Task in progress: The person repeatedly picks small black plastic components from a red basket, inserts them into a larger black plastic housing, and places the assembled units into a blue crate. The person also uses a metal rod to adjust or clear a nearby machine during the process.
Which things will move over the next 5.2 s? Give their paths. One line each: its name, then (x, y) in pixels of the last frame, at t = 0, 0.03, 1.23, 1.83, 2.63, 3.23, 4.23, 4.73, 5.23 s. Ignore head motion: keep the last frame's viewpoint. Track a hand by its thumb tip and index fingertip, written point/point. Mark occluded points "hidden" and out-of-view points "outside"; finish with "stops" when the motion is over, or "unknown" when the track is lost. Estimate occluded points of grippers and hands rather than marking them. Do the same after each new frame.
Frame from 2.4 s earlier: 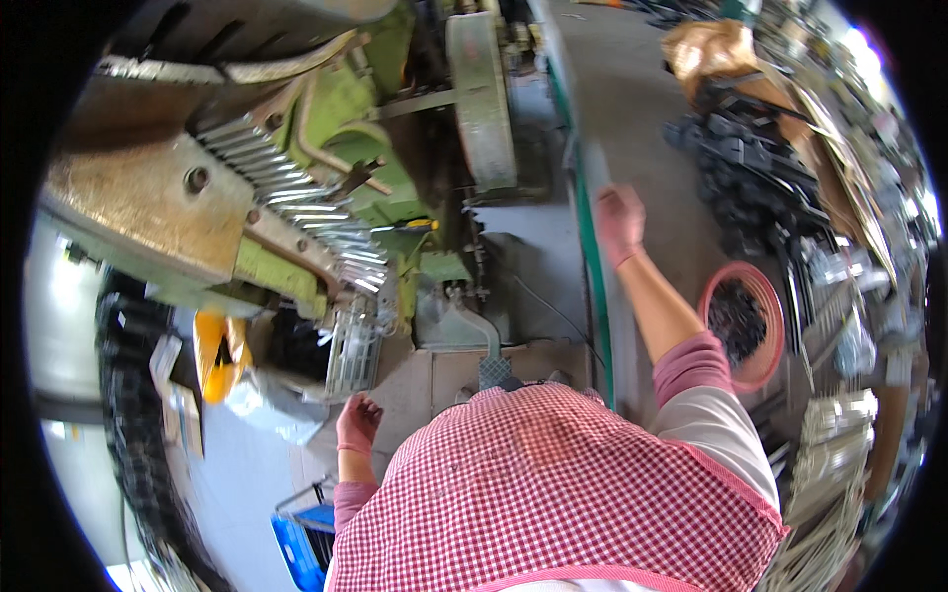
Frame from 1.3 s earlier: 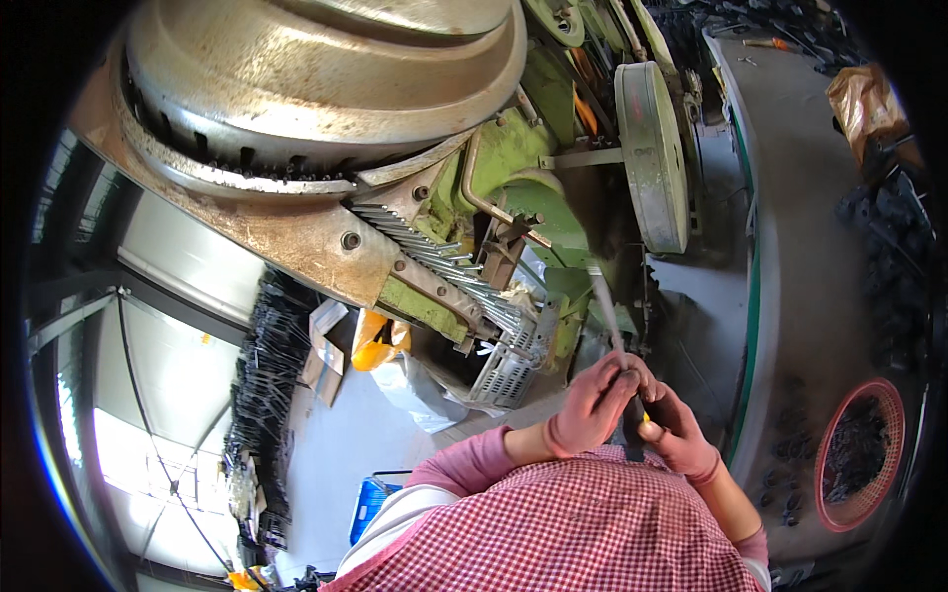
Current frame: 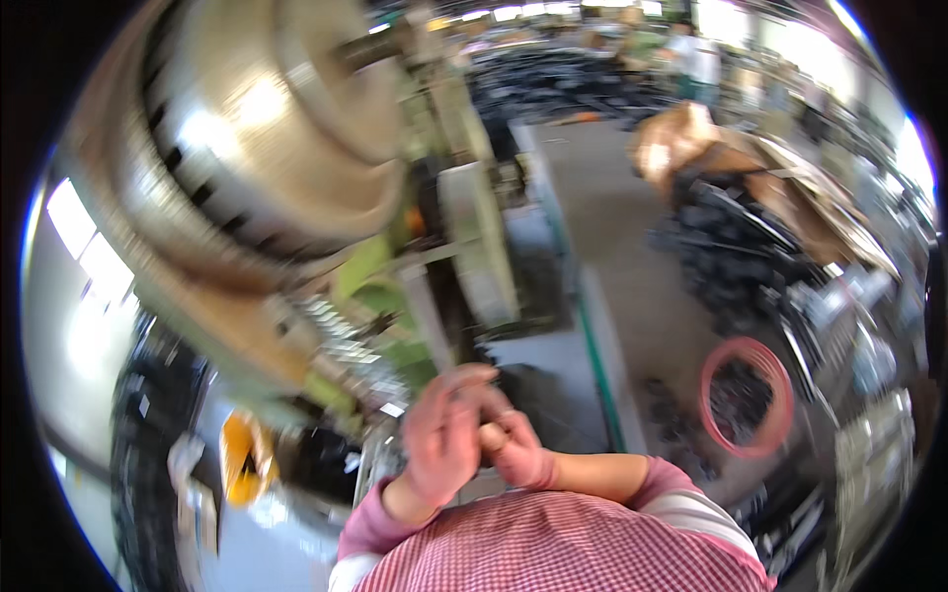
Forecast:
yellow and black screwdriver: (453, 377) (442, 373) (403, 405) (531, 414) (462, 387) (424, 370) stops
black tube with plastic housing: hidden hidden hidden hidden hidden (766, 490) (671, 399) (580, 414) (566, 405)
left hand: (459, 395)/(482, 385) (455, 393)/(478, 383) (401, 413)/(435, 382) (530, 423)/(535, 421) (373, 536)/(380, 534) (468, 468)/(475, 471) (695, 386)/(692, 398) (585, 398)/(591, 407) (571, 385)/(578, 393)
right hand: (483, 428)/(454, 414) (481, 427)/(451, 417) (451, 462)/(419, 412) (531, 442)/(530, 437) (457, 376)/(457, 366) (713, 494)/(729, 491) (658, 475)/(683, 453) (670, 472)/(684, 470) (667, 474)/(676, 474)

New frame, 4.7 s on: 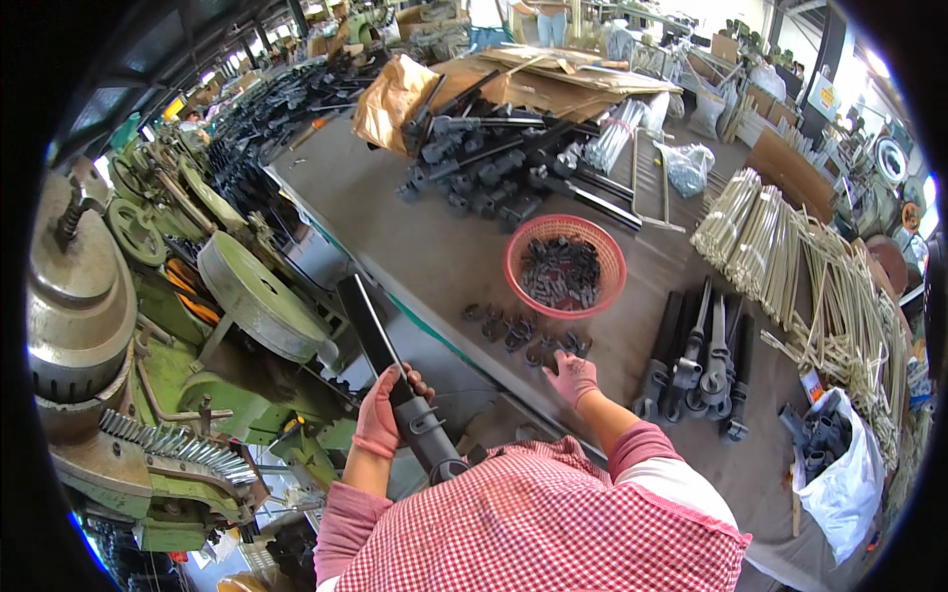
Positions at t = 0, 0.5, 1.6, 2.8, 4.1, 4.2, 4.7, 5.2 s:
black tube with plastic housing: (396, 382) (373, 381) (356, 437) (280, 485) (395, 435) (435, 393) (446, 115) (448, 98)
small black plastic clip: (572, 352) (556, 363) (362, 436) hidden hidden hidden hidden hidden
left hand: (394, 365)/(406, 369) (366, 363)/(381, 366) (296, 419)/(316, 424) (254, 495)/(265, 498) (279, 529)/(287, 537) (313, 550)/(321, 559) (395, 527)/(400, 536) (392, 512)/(393, 517)
right hand: (547, 370)/(560, 360) (547, 374)/(556, 367) (378, 477)/(370, 423) (309, 509)/(300, 478) (422, 471)/(433, 439) (456, 447)/(471, 421) (446, 156)/(457, 147) (693, 357)/(715, 346)

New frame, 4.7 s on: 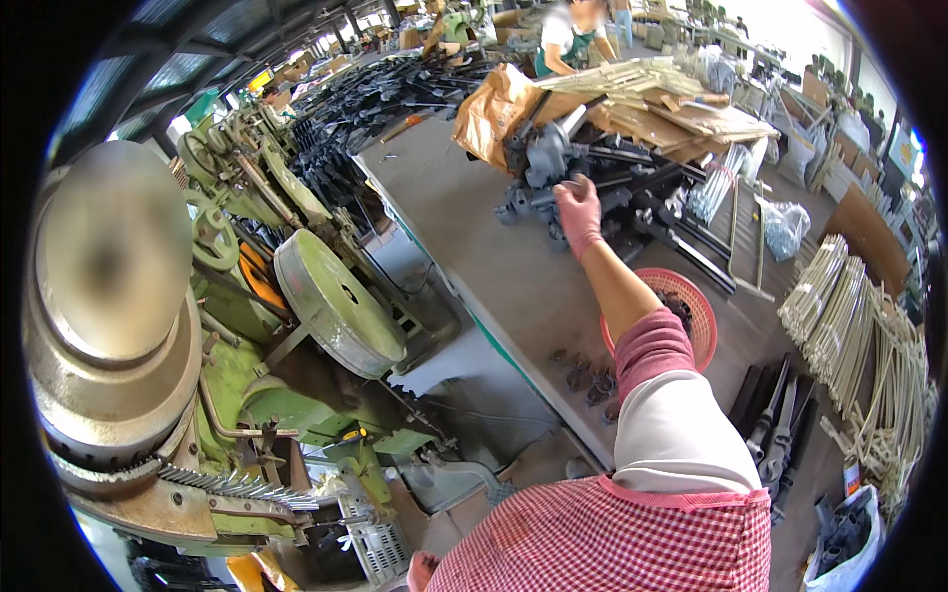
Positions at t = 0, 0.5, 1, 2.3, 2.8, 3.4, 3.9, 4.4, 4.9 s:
black tube with plastic housing: (766, 417) (770, 413) (730, 395) (449, 436) (449, 439) (457, 435) (444, 441) (382, 490) (307, 495)
small black plastic clip: hidden hidden (662, 408) (669, 411) (677, 408) (673, 415) (498, 466) hidden hidden
left hand: (433, 546)/(436, 555) (434, 531)/(433, 535) (521, 447)/(530, 443) (430, 423)/(461, 429) (430, 425)/(461, 430) (443, 418)/(467, 425) (423, 430)/(455, 436) (347, 479)/(368, 475) (325, 519)/(323, 505)
right hand: (560, 194)/(570, 184) (756, 436)/(779, 428) (718, 410)/(720, 401) (658, 420)/(684, 403) (677, 428)/(672, 411) (664, 420)/(677, 417) (507, 471)/(498, 463) (415, 528)/(414, 493) (324, 516)/(327, 505)

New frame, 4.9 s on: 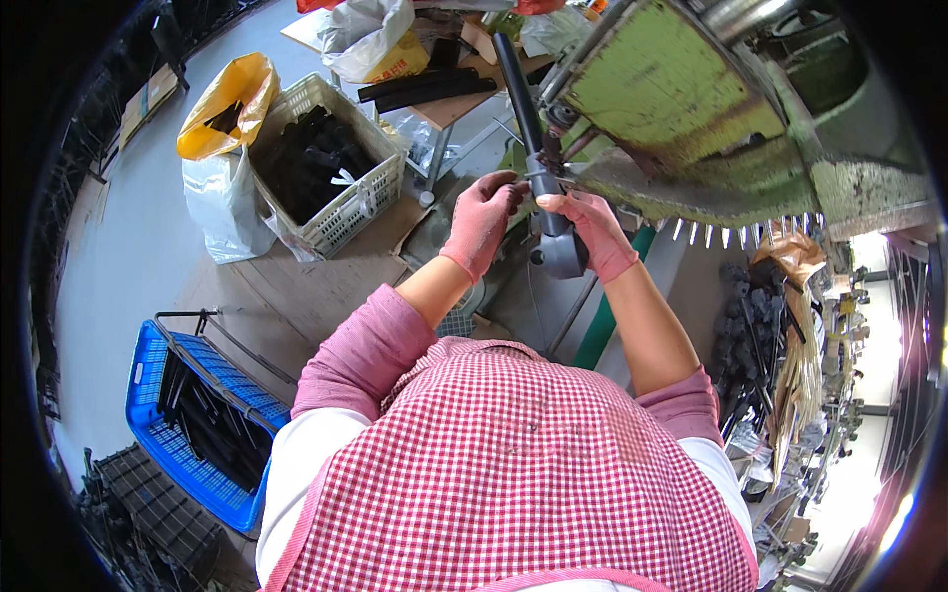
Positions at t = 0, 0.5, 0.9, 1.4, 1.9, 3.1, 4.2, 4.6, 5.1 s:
black tube with plastic housing: (536, 155) (495, 154) (499, 162) (504, 159) (589, 283) hidden hidden hidden hidden
black tube with plastic housing: (626, 556) (626, 556) (626, 556) (626, 556) (626, 556) (632, 546) (676, 321) (617, 299) (548, 183)
small black plastic clip: hidden hidden hidden hidden hidden (650, 442) (671, 383) (657, 341) hidden
left hand: (509, 185)/(515, 175) (510, 159)/(497, 186) (506, 158)/(503, 167) (515, 153)/(506, 162) (409, 166)/(407, 176) (599, 351)/(595, 354) (694, 315)/(683, 333) (645, 259)/(638, 281) (513, 198)/(509, 187)
right hand: (551, 197)/(543, 190) (514, 224)/(533, 205) (518, 228)/(536, 204) (524, 225)/(535, 197) (565, 317)/(577, 317) (605, 544)/(603, 548) (649, 395)/(645, 382) (622, 342)/(629, 329) (541, 239)/(546, 231)

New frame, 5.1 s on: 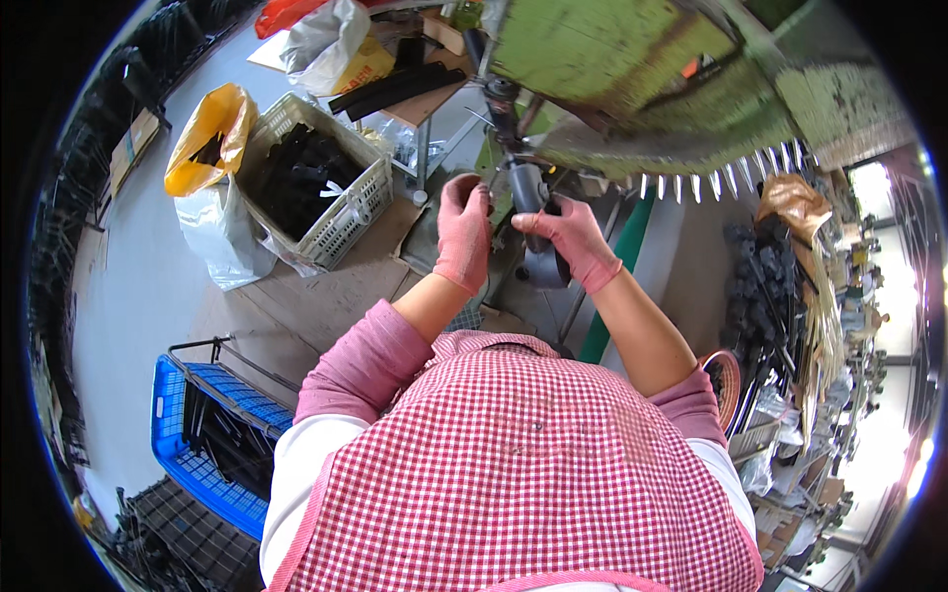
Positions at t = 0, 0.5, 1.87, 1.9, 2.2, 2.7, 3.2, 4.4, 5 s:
black tube with plastic housing: (518, 163) (493, 134) (451, 134) (453, 142) (493, 159) (727, 310) (815, 329) hidden hidden
black tube with plastic housing: (655, 509) (655, 509) (655, 509) (655, 509) (655, 509) (655, 509) (661, 507) (689, 329) (659, 279)
left hand: (485, 183)/(482, 174) (487, 127)/(498, 153) (449, 136)/(458, 143) (449, 132)/(459, 137) (448, 83)/(466, 85) (377, 249)/(374, 258) (451, 291)/(447, 283) (711, 306)/(701, 316) (673, 246)/(663, 268)
right hand: (518, 221)/(525, 212) (500, 187)/(506, 172) (473, 214)/(513, 193) (473, 215)/(512, 194) (495, 211)/(522, 192) (728, 307)/(726, 307) (658, 497)/(657, 510) (640, 384)/(641, 392) (636, 384)/(636, 376)

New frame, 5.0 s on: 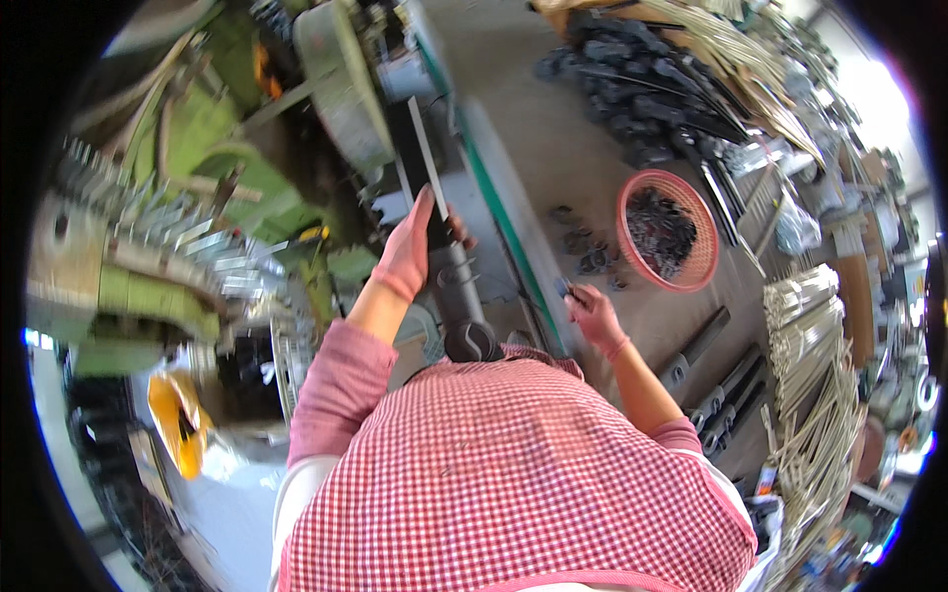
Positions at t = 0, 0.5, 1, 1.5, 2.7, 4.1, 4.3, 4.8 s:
black tube with plastic housing: (440, 237) (403, 258) (299, 303) (243, 300) (247, 313) hidden hidden hidden
black tube with plastic housing: (692, 352) (692, 352) (692, 352) (692, 352) (692, 352) (685, 358) (686, 350) (510, 215)
small black plastic clip: (570, 292) (458, 297) hidden hidden hidden hidden hidden hidden
left hand: (428, 191)/(447, 213) (385, 216)/(413, 235) (283, 308)/(290, 293) (246, 300)/(264, 305) (244, 307)/(248, 315) (356, 374)/(362, 378) (394, 366)/(393, 356) (514, 179)/(511, 190)
right hand: (569, 299)/(565, 291) (454, 296)/(450, 293) (326, 339)/(336, 316) (259, 333)/(267, 319) (288, 353)/(299, 310) (667, 358)/(688, 369) (672, 347)/(680, 356) (580, 268)/(594, 260)

